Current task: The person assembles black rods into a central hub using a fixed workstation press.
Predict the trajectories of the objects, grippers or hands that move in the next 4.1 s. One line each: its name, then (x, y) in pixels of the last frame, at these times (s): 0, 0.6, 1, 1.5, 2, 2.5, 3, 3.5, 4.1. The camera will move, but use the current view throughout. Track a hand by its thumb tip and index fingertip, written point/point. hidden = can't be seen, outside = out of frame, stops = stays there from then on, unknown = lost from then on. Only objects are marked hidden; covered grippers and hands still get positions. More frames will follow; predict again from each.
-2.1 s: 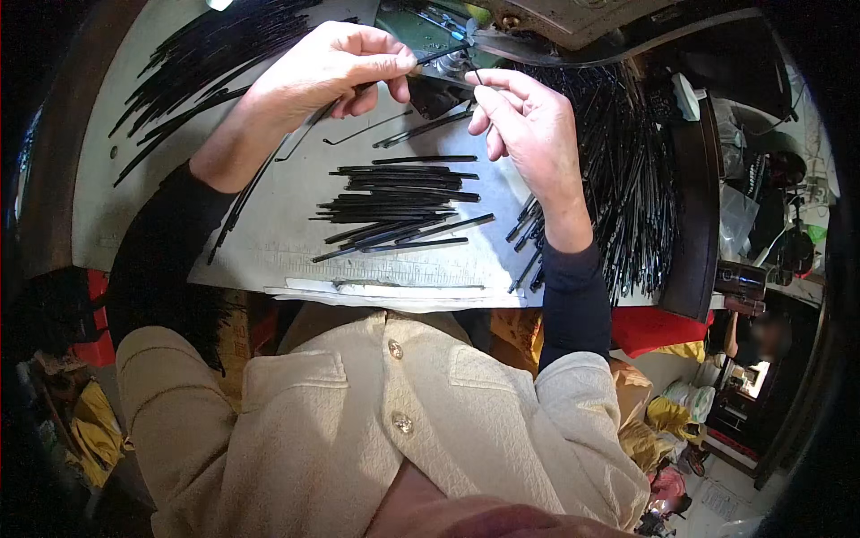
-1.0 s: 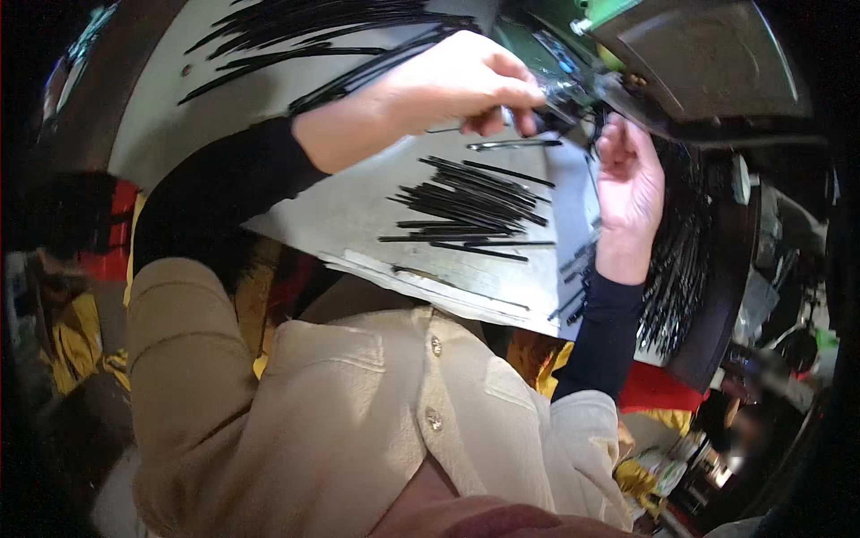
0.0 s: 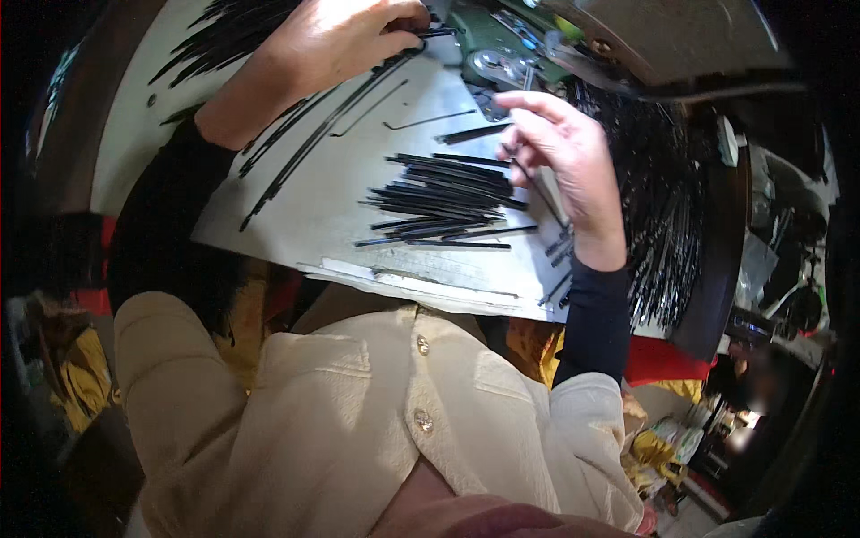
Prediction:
short black rod with wire link: (539, 190) (538, 184) (541, 184) (545, 185) (529, 173) (565, 175) (574, 153) stops
folded black rib assembly: (352, 65) (413, 88) (421, 90) (421, 92) (420, 88) (468, 98) (487, 62) (507, 47) (515, 50)
left hand: (406, 34)/(411, 15) (492, 67)/(479, 50) (500, 73)/(490, 54) (498, 67)/(488, 70) (505, 69)/(492, 75) (501, 102)/(471, 109) (507, 62)/(475, 77) (512, 44)/(492, 56) (520, 41)/(481, 58)
right hand: (521, 113)/(499, 103) (529, 114)/(510, 96) (534, 112)/(513, 97) (531, 113)/(511, 98) (512, 132)/(490, 123) (545, 111)/(530, 96) (595, 95)/(572, 81) (607, 92)/(587, 80) (606, 91)/(588, 80)

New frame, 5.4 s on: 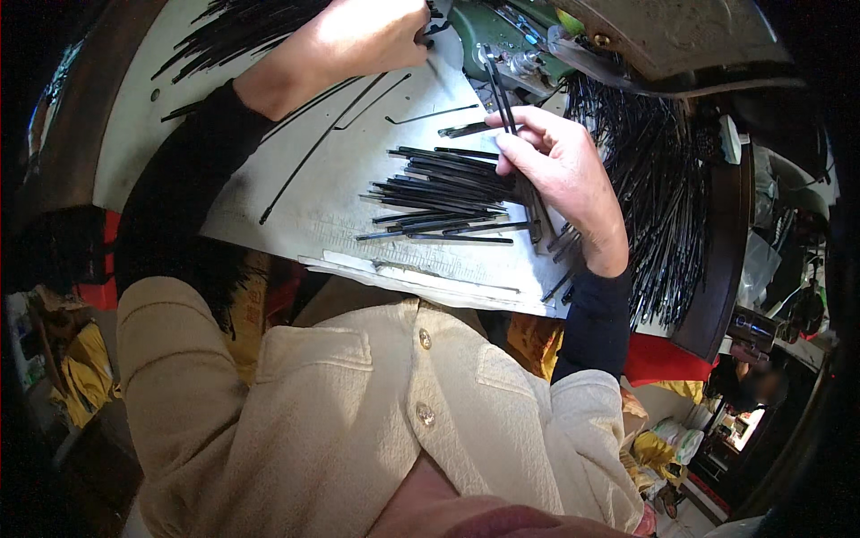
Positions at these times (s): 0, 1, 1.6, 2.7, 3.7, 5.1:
short black rod with wire link: (542, 204) (516, 222) (515, 225) (522, 228) (535, 227) (538, 227)
folded black rib assembly: (511, 134) (504, 161) (508, 162) (517, 162) (530, 162) (521, 160)
long thin black rod: (322, 97) (361, 94) (370, 104) (372, 113) (398, 89) (445, 152)
left hand: (416, 45)/(390, 36) (491, 48)/(481, 50) (501, 56)/(499, 59) (511, 54)/(511, 44) (527, 49)/(524, 39) (536, 68)/(520, 86)
right hand: (506, 140)/(493, 124) (501, 141)/(484, 124) (505, 139)/(489, 121) (515, 139)/(499, 121) (540, 116)/(518, 106) (543, 97)/(529, 95)

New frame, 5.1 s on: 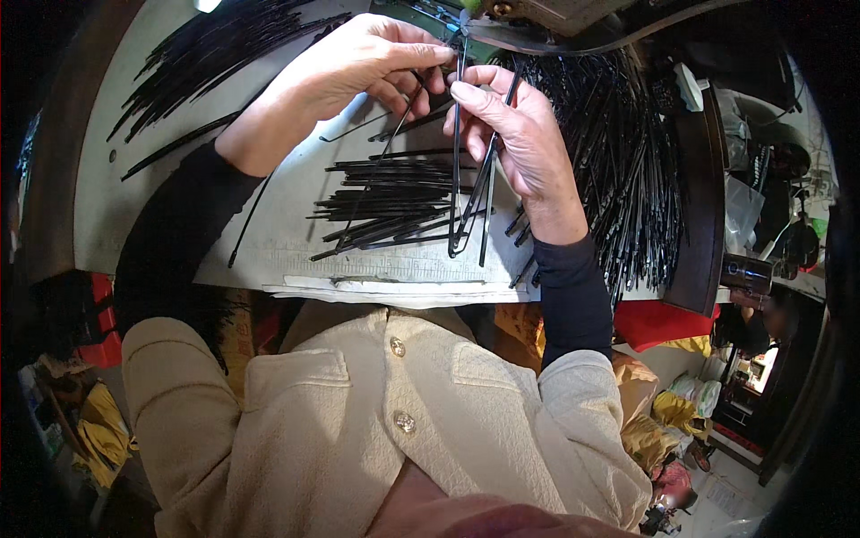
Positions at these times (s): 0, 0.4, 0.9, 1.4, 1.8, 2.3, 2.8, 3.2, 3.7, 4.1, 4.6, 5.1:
short black rod with wire link: (488, 215) (479, 212) (470, 218) (472, 212) (466, 213) (592, 202) hidden hidden hidden hidden hidden hidden
folded black rib assembly: (457, 151) (449, 150) (443, 150) (443, 147) (443, 150) (567, 154) (553, 221) hidden hidden hidden hidden hidden
short black channel rod: (415, 124) (415, 124) (415, 124) (415, 124) (415, 124) (415, 124) (433, 120) (438, 103) (427, 109) (397, 120) (393, 130) (408, 122)
thin hooked black wire: hidden hidden hidden hidden hidden hidden (524, 118) (524, 111) (482, 118) (474, 126) (474, 132) (480, 121)
left hand: (454, 54)/(445, 76) (455, 52)/(438, 78) (454, 56)/(435, 84) (453, 50)/(429, 76) (458, 52)/(435, 75) (442, 91)/(433, 90) (431, 119)/(426, 102) (424, 114)/(434, 91) (410, 108)/(416, 95) (420, 110)/(421, 108) (426, 118)/(414, 122) (435, 105)/(425, 119)
right hand: (467, 82)/(456, 84) (459, 82)/(451, 82) (456, 81)/(448, 81) (457, 76)/(446, 80) (453, 75)/(439, 85) (553, 104)/(548, 88) (530, 125)/(533, 99) (537, 128)/(531, 101) (479, 103)/(480, 94) (471, 101)/(464, 98) (464, 109)/(463, 104) (470, 102)/(464, 96)

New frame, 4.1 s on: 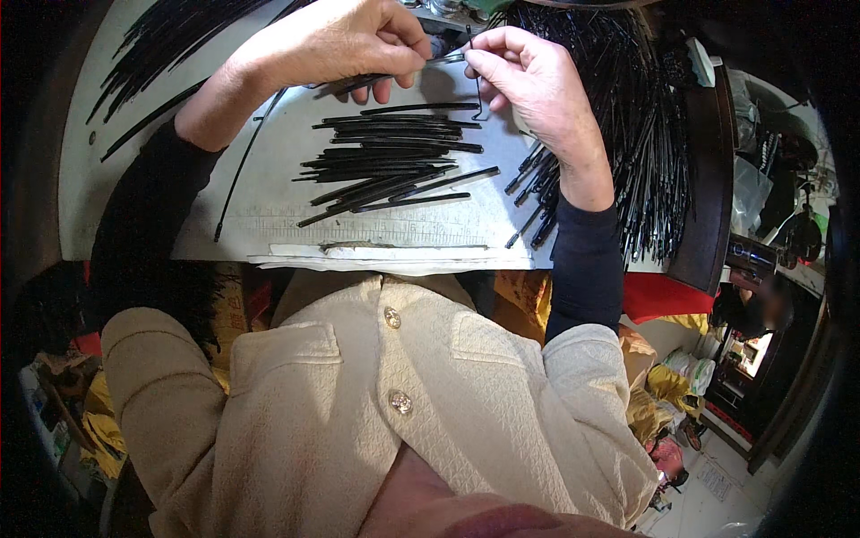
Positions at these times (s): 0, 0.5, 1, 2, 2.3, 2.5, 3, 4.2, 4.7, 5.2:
short black channel rod: (392, 73) (387, 83) (405, 74) (405, 30) (406, 29) (407, 24) (406, 20) (540, 78) (498, 131) (490, 128)
thin hooked black wire: (477, 81) (477, 87) (484, 76) (469, 27) (467, 21) (468, 20) (469, 18) (499, 23) (436, 54) (449, 43)
folded black rib assembly: hidden hidden hidden hidden hidden hidden hidden (163, 124) (258, 62) (336, 84)
left hand: (418, 62)/(419, 62) (425, 70)/(411, 75) (434, 56)/(423, 72) (427, 9)/(421, 26) (428, 7)/(421, 27) (428, 4)/(419, 20) (430, 1)/(419, 16) (196, 80)/(193, 68) (330, 20)/(312, 14) (424, 20)/outside
right hand: (475, 54)/(466, 51) (466, 62)/(465, 58) (473, 55)/(467, 50) (477, 50)/(468, 48) (473, 42)/(463, 39) (476, 37)/(465, 35) (477, 33)/(465, 29) (562, 20)/(541, 13) (454, 48)/(427, 47) (447, 51)/(422, 50)

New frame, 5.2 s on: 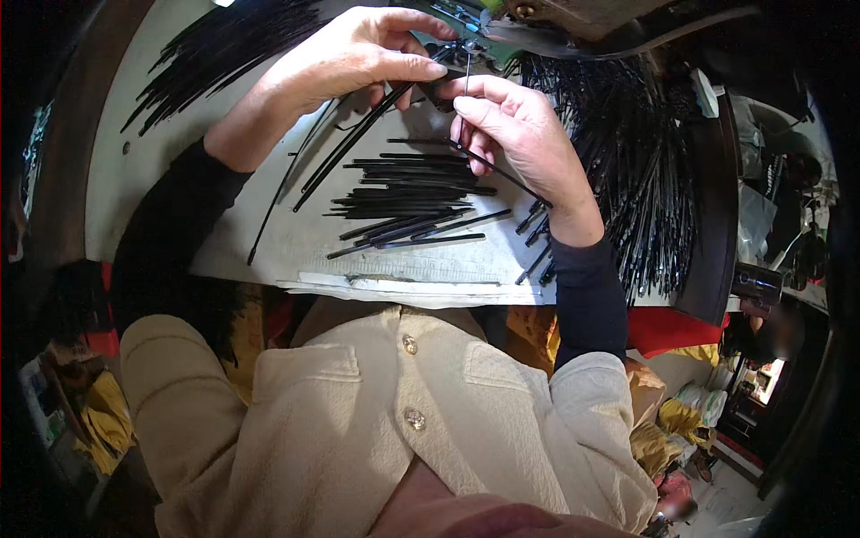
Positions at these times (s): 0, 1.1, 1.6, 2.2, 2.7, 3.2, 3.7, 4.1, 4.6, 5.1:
short black channel rod: (503, 174) (509, 165) (508, 165) (479, 154) (522, 152) (536, 128) (540, 128) (539, 129) (545, 135) (516, 172)
thin hooked black wire: (466, 91) (480, 83) (479, 81) (452, 95) (479, 79) hidden hidden hidden hidden hidden
folded black rib assembly: (363, 126) (372, 114) (369, 114) (367, 119) (408, 91) (437, 38) (450, 33) (450, 42) (452, 42) (461, 92)
left hand: (444, 70)/(449, 38) (446, 67)/(454, 38) (449, 66)/(455, 38) (451, 63)/(443, 71) (442, 92)/(425, 98) (439, 37)/(414, 61) (445, 27)/(422, 51) (445, 36)/(432, 57) (440, 34)/(417, 58) (368, 28)/(347, 57)
right hand: (464, 100)/(442, 98) (479, 92)/(456, 85) (478, 92)/(455, 85) (452, 121)/(433, 123) (490, 88)/(474, 79) (551, 59)/(526, 52) (560, 59)/(536, 50) (559, 62)/(534, 54) (542, 61)/(543, 44) (472, 110)/(469, 93)

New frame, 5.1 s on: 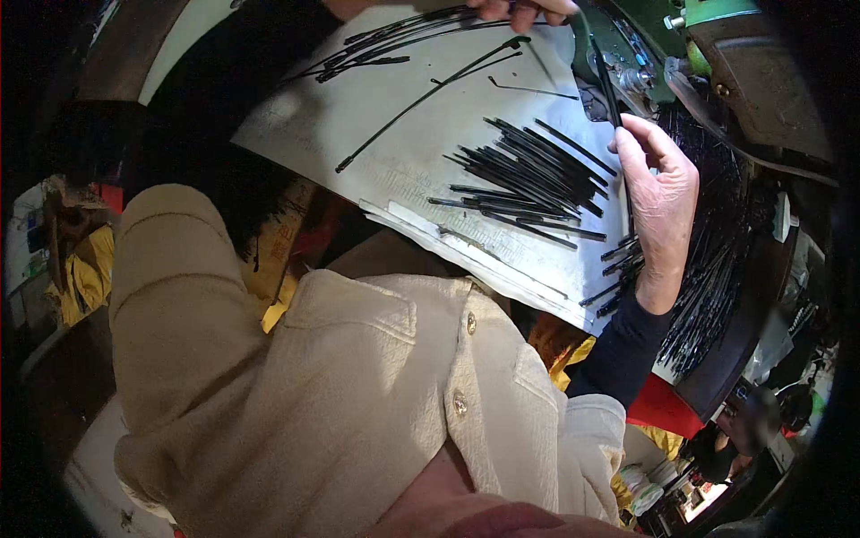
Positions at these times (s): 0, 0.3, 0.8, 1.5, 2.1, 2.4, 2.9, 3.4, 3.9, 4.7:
short black channel rod: (629, 208) (629, 223) (595, 237) (589, 243) (596, 241) (584, 233) (565, 221) (573, 230) (596, 232) (592, 224)
folded black rib assembly: (614, 114) (621, 157) (608, 163) (599, 176) (610, 178) (606, 173) (591, 164) stops
long thin black rod: hidden (310, 77) (402, 69) (503, 119) (517, 113) (525, 114) (520, 112) (494, 94) (526, 127) (538, 127)
left hand: (580, 16)/(541, 28) (422, 46)/(414, 36) (523, 35)/(504, 43) (616, 76)/(615, 63) (631, 77)/(629, 64) (641, 80)/(642, 71) (632, 79)/(638, 69) (635, 72)/(611, 73) (641, 85)/(624, 80) (647, 81)/(620, 88)
right hand: (618, 135)/(619, 119) (616, 140)/(610, 115) (608, 146)/(602, 119) (610, 152)/(602, 122) (633, 147)/(618, 120) (632, 139)/(620, 118) (621, 133)/(609, 115) (628, 131)/(614, 114) (639, 126)/(626, 111) (639, 119)/(626, 105)

